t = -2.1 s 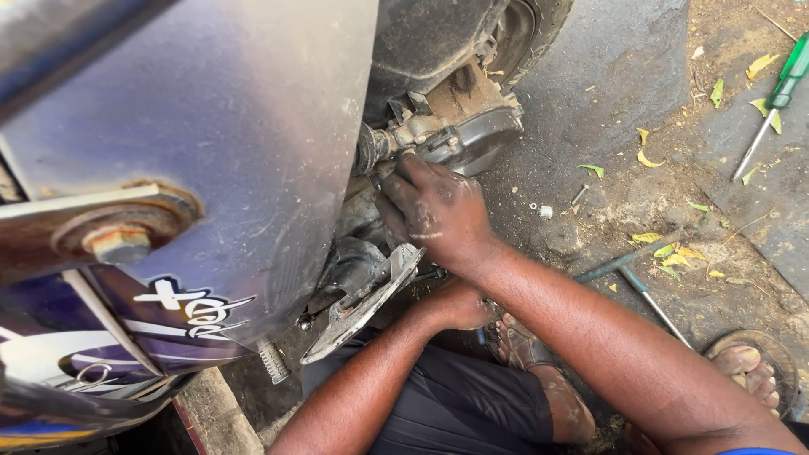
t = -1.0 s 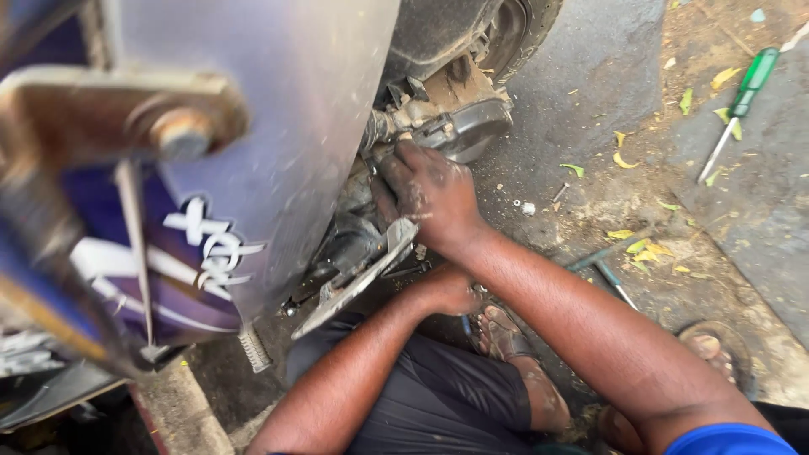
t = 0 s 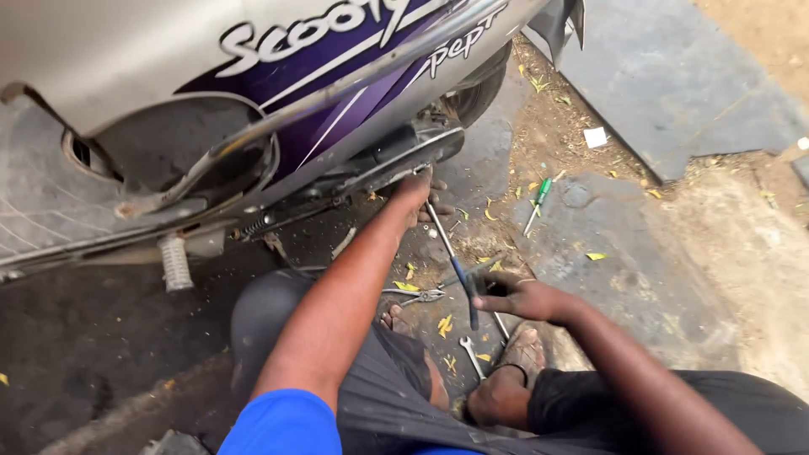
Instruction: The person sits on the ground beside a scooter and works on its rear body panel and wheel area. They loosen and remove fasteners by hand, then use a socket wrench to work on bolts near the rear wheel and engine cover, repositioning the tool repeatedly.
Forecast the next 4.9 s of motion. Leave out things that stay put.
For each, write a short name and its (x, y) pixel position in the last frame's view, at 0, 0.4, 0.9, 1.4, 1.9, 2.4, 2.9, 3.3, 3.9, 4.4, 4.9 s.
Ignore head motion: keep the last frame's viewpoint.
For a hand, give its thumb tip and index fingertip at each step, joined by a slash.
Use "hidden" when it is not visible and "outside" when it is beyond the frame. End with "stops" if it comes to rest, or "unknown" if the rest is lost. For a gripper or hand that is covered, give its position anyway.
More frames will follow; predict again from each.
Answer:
blue-handled T socket wrench: (453, 257) (450, 251) (444, 246) (447, 245) (454, 234) (451, 236) (463, 232) (450, 235) (455, 240) (453, 244) (459, 241)
left hand: (432, 164)/(444, 190) (433, 167)/(438, 177) (425, 154)/(426, 164) (420, 158)/(420, 164) (422, 154)/(413, 153) (455, 212)/(462, 226) (454, 199)/(459, 211) (445, 195)/(450, 207) (442, 191)/(446, 201) (436, 189)/(441, 195) (437, 183)/(441, 189)
right hand: (477, 310)/(472, 287) (453, 300)/(451, 283) (448, 303)/(468, 268) (457, 299)/(467, 263) (483, 282)/(487, 245) (508, 269)/(533, 274) (482, 310)/(476, 285) (481, 325)/(486, 298) (478, 325)/(491, 299) (481, 307)/(520, 273) (492, 298)/(524, 280)

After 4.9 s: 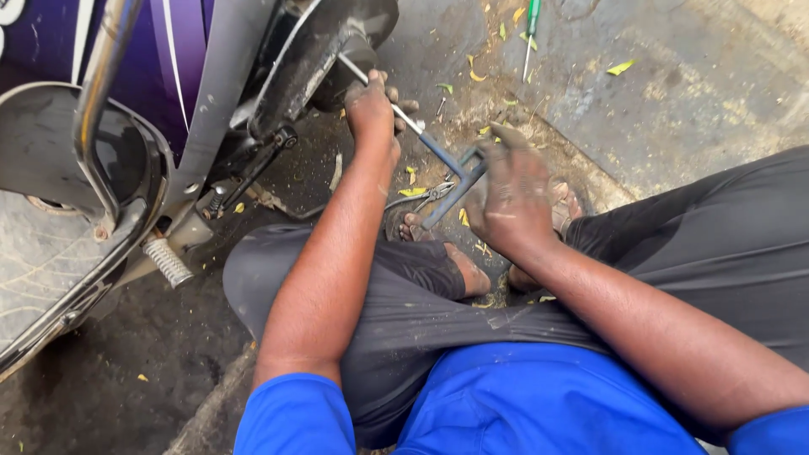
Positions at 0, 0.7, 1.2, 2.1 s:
right hand: (466, 181)/(494, 147) (485, 164)/(486, 188) (493, 163)/(490, 160) (455, 158)/(466, 159)

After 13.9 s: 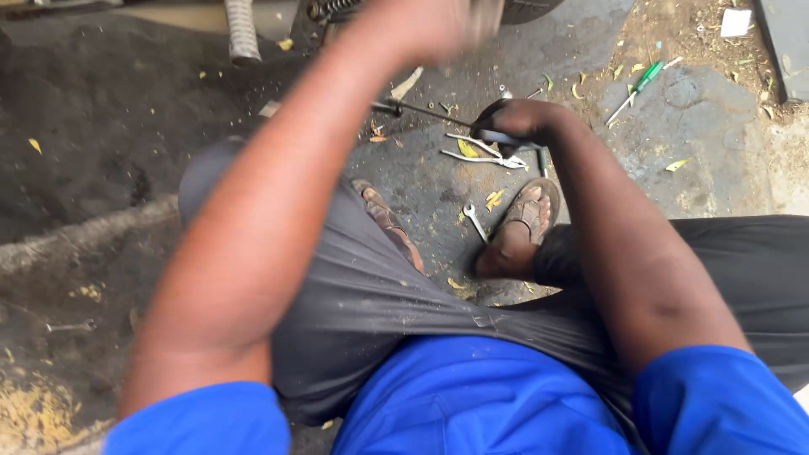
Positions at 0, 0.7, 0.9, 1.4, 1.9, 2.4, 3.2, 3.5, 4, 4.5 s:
blue-handled T socket wrench: (453, 119) (456, 124) (455, 120) (461, 115) (463, 130) (454, 133) stops
left hand: (451, 64)/(433, 62) (423, 15)/(427, 16) (426, 14)/(431, 16) (432, 21)/(427, 19) (440, 36)/(444, 40) (428, 44)/(433, 45) (431, 52)/(433, 51) (432, 53)/(433, 51) (426, 34)/(432, 45) (432, 38)/(433, 44)
right hand: (485, 130)/(481, 127) (455, 220)/(467, 145) (454, 211)/(468, 157) (457, 193)/(475, 142) (498, 158)/(477, 184) (474, 182)/(464, 197) (475, 189)/(458, 204) (469, 186)/(450, 204) (478, 187)/(460, 207) (469, 195)/(470, 202)

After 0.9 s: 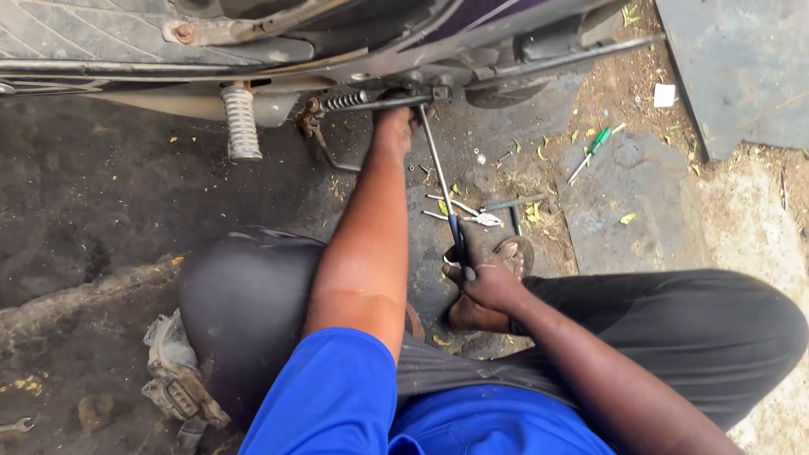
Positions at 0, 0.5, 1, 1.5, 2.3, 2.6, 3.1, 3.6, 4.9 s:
left hand: (410, 84)/(414, 85) (414, 88)/(409, 85) (424, 103)/(427, 106) (412, 109)/(418, 111) (413, 115)/(416, 115) (414, 116)/(416, 115) (411, 101)/(417, 112) (415, 103)/(417, 110) (411, 99)/(413, 105)
right hand: (448, 273)/(459, 221) (450, 255)/(466, 208) (484, 218)/(464, 241) (460, 238)/(449, 250) (461, 245)/(444, 257) (457, 244)/(438, 260) (464, 242)/(445, 260) (456, 250)/(455, 256) (461, 256)/(491, 245)

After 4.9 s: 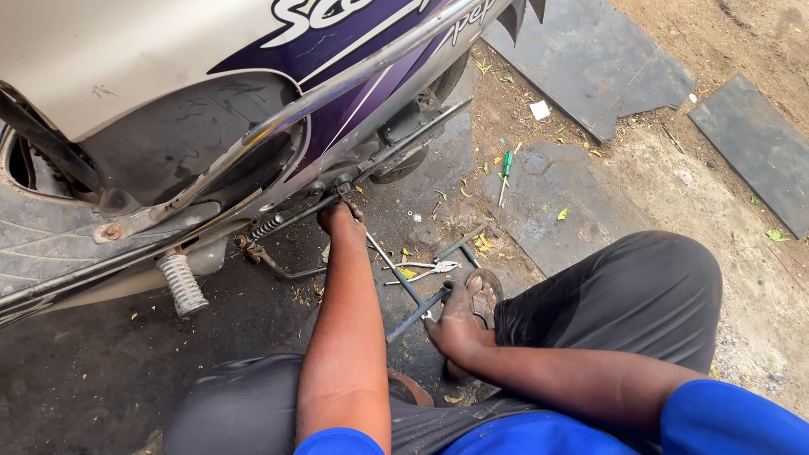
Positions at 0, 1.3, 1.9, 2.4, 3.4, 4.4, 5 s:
left hand: (335, 197)/(338, 201) (332, 191)/(336, 198) (334, 197)/(337, 199) (331, 191)/(335, 194) (330, 189)/(333, 193) (325, 191)/(331, 190) (316, 188)/(327, 189)
right hand: (431, 309)/(453, 288) (414, 302)/(418, 305) (434, 288)/(426, 304) (428, 289)/(413, 305) (407, 317)/(416, 306) (407, 326)/(400, 279) (406, 320)/(398, 276)

